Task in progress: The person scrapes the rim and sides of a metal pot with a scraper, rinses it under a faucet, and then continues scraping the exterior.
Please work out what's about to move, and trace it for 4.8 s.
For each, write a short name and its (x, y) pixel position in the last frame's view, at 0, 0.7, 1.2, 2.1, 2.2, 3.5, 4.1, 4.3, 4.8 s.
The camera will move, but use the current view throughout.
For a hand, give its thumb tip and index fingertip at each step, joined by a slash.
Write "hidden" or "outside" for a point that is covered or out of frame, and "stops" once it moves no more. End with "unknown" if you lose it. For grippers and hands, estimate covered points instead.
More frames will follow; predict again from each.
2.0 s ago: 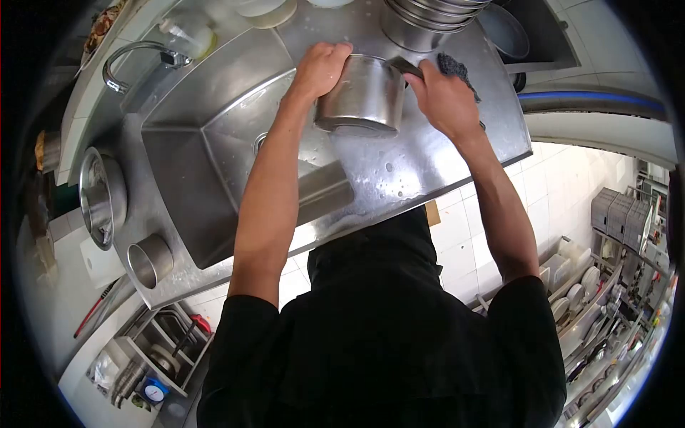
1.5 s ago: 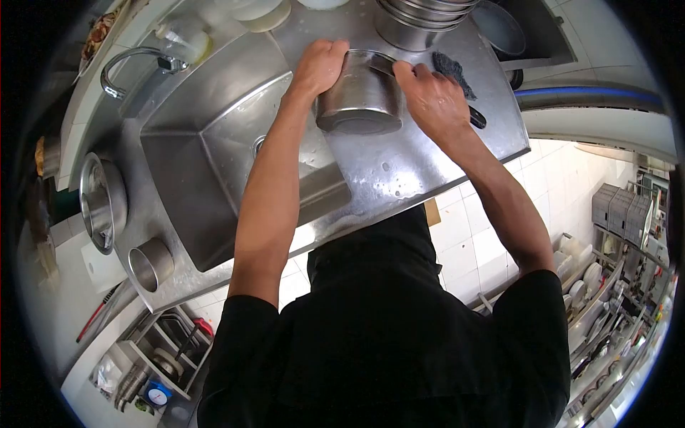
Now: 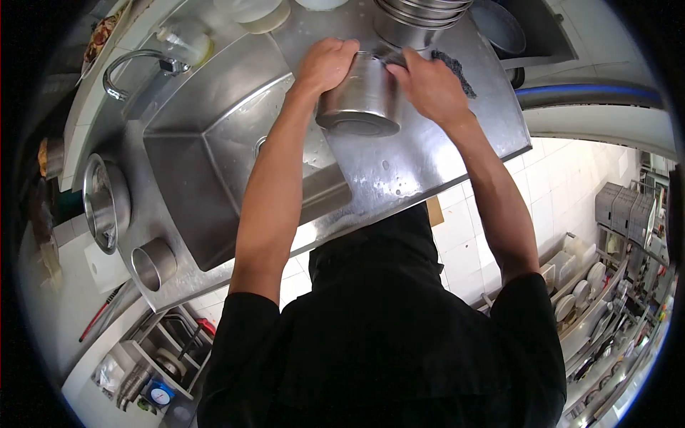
stainless steel pot: (360, 95) (366, 93) (362, 93) (357, 91) (357, 90) (379, 90) stops
black-handled metal scraper: (423, 81) (429, 91) (433, 93) (414, 82) (431, 84) (440, 78) (436, 74) (449, 81) (445, 78)
left hand: (350, 42)/(340, 59) (345, 43)/(334, 61) (335, 43)/(327, 64) (332, 42)/(324, 57) (327, 41)/(322, 57) (350, 37)/(355, 63) (362, 37)/(362, 62) (357, 38)/(359, 61) (365, 38)/(363, 63)
right hand: (395, 70)/(412, 65) (403, 75)/(416, 75) (406, 76)/(420, 76) (388, 68)/(403, 66) (402, 68)/(414, 65) (413, 66)/(418, 62) (422, 70)/(420, 63) (434, 73)/(430, 65) (422, 70)/(424, 61)

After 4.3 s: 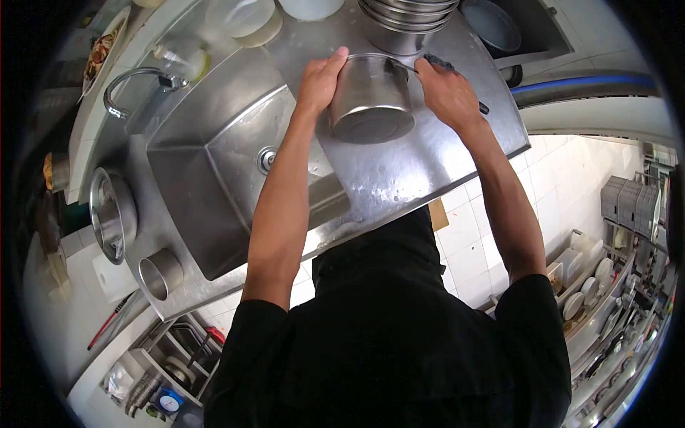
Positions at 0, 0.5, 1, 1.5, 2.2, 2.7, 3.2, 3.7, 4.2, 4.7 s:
stainless steel pot: (371, 98) (373, 100) (373, 98) (375, 98) (379, 104) (376, 106) (381, 106) (382, 107) (374, 107) (369, 108)
black-handled metal scraper: (439, 85) (435, 82) (434, 82) (439, 83) (443, 88) (455, 100) (451, 97) (438, 94) (444, 99) (451, 115)
left hand: (345, 48)/(349, 71) (352, 48)/(353, 72) (346, 47)/(349, 71) (352, 46)/(352, 71) (365, 50)/(358, 76) (355, 54)/(349, 80) (364, 52)/(355, 78) (369, 52)/(356, 75) (352, 56)/(344, 81) (344, 59)/(338, 87)
right hand: (423, 78)/(419, 70) (411, 76)/(413, 66) (411, 77)/(414, 69) (426, 79)/(421, 67) (413, 80)/(422, 72) (431, 91)/(436, 87) (440, 92)/(434, 83) (419, 92)/(423, 83) (412, 94)/(415, 73) (416, 119)/(409, 89)

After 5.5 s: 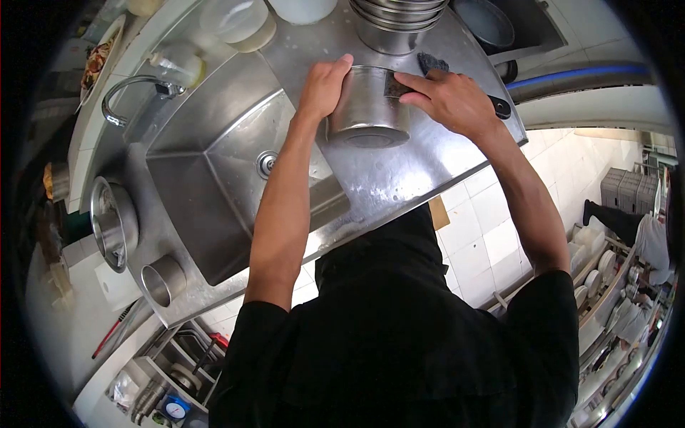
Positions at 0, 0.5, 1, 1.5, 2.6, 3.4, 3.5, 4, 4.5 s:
black-handled metal scraper: (447, 95) (447, 99) (433, 97) (429, 95) (442, 94) (445, 102) (448, 106) stops
right hand: (402, 100)/(398, 74) (403, 98)/(406, 74) (390, 97)/(393, 73) (387, 93)/(392, 70) (399, 96)/(400, 74) (404, 107)/(403, 83) (409, 110)/(409, 86) (404, 103)/(404, 79) (406, 107)/(407, 84)

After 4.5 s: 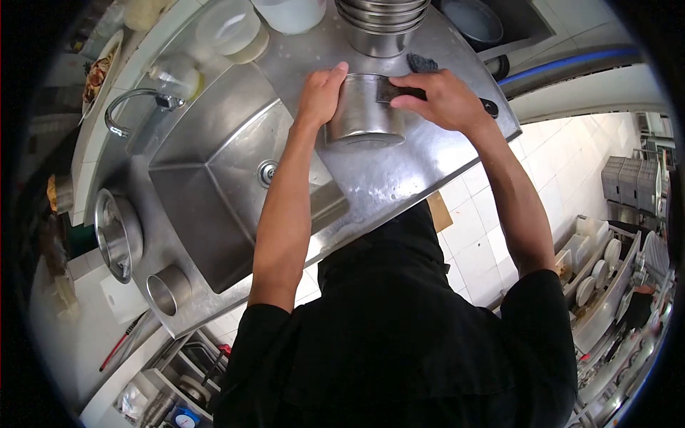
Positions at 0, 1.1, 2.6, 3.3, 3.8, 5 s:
black-handled metal scraper: (438, 98) (423, 89) (423, 84) (413, 85) (415, 81) (418, 79)
left hand: (344, 63)/(338, 89) (353, 55)/(347, 79) (347, 54)/(342, 80) (337, 53)/(336, 79) stops
right hand: (394, 105)/(394, 83) (382, 96)/(385, 73) (388, 85)/(395, 71) (382, 84)/(390, 70) (384, 81)/(389, 68) (385, 76)/(389, 66)

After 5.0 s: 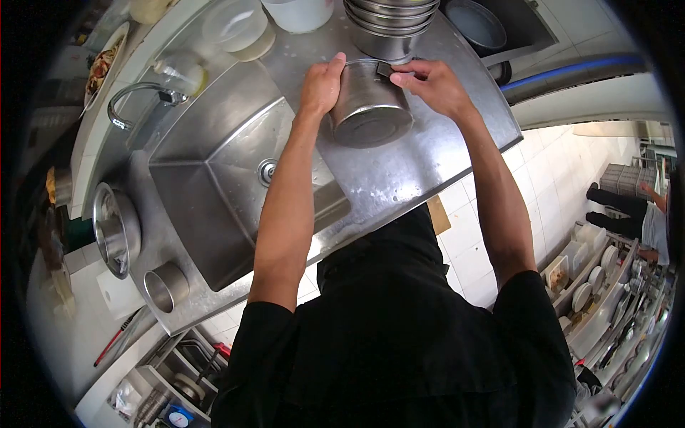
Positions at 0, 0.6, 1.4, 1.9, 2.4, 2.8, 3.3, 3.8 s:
black-handled metal scraper: (424, 82) (420, 82) (431, 84) (428, 82) (430, 81) (446, 88) (435, 85) (424, 81)
left hand: (340, 53)/(338, 80) (340, 54)/(338, 81) (346, 54)/(342, 79) (363, 54)/(353, 76) (359, 53)/(350, 73) (351, 53)/(345, 76) (344, 45)/(342, 71) (346, 46)/(341, 70)
right hand: (392, 79)/(396, 69) (387, 77)/(390, 69) (402, 89)/(402, 69) (396, 90)/(396, 70) (399, 87)/(403, 71) (427, 97)/(423, 76) (425, 87)/(424, 64) (411, 75)/(405, 56)

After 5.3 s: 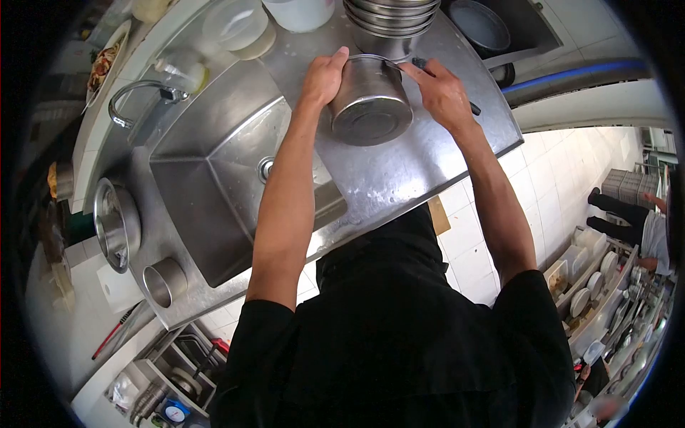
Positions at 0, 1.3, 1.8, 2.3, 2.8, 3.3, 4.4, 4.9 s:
black-handled metal scraper: (432, 87) (421, 83) (422, 78) (422, 80) (437, 79) (428, 87) (430, 96) (431, 122)
left hand: (347, 48)/(342, 72) (349, 47)/(345, 72) (345, 48)/(345, 70) (351, 56)/(355, 60) (355, 57)/(360, 61) (355, 57)/(359, 62) (349, 56)/(352, 63) (340, 60)/(347, 69)
right hand: (422, 80)/(399, 65) (406, 80)/(386, 65) (403, 70)/(389, 53) (404, 68)/(395, 56) (426, 70)/(422, 60) (413, 80)/(405, 67) (413, 84)/(408, 74) (420, 91)/(425, 94)

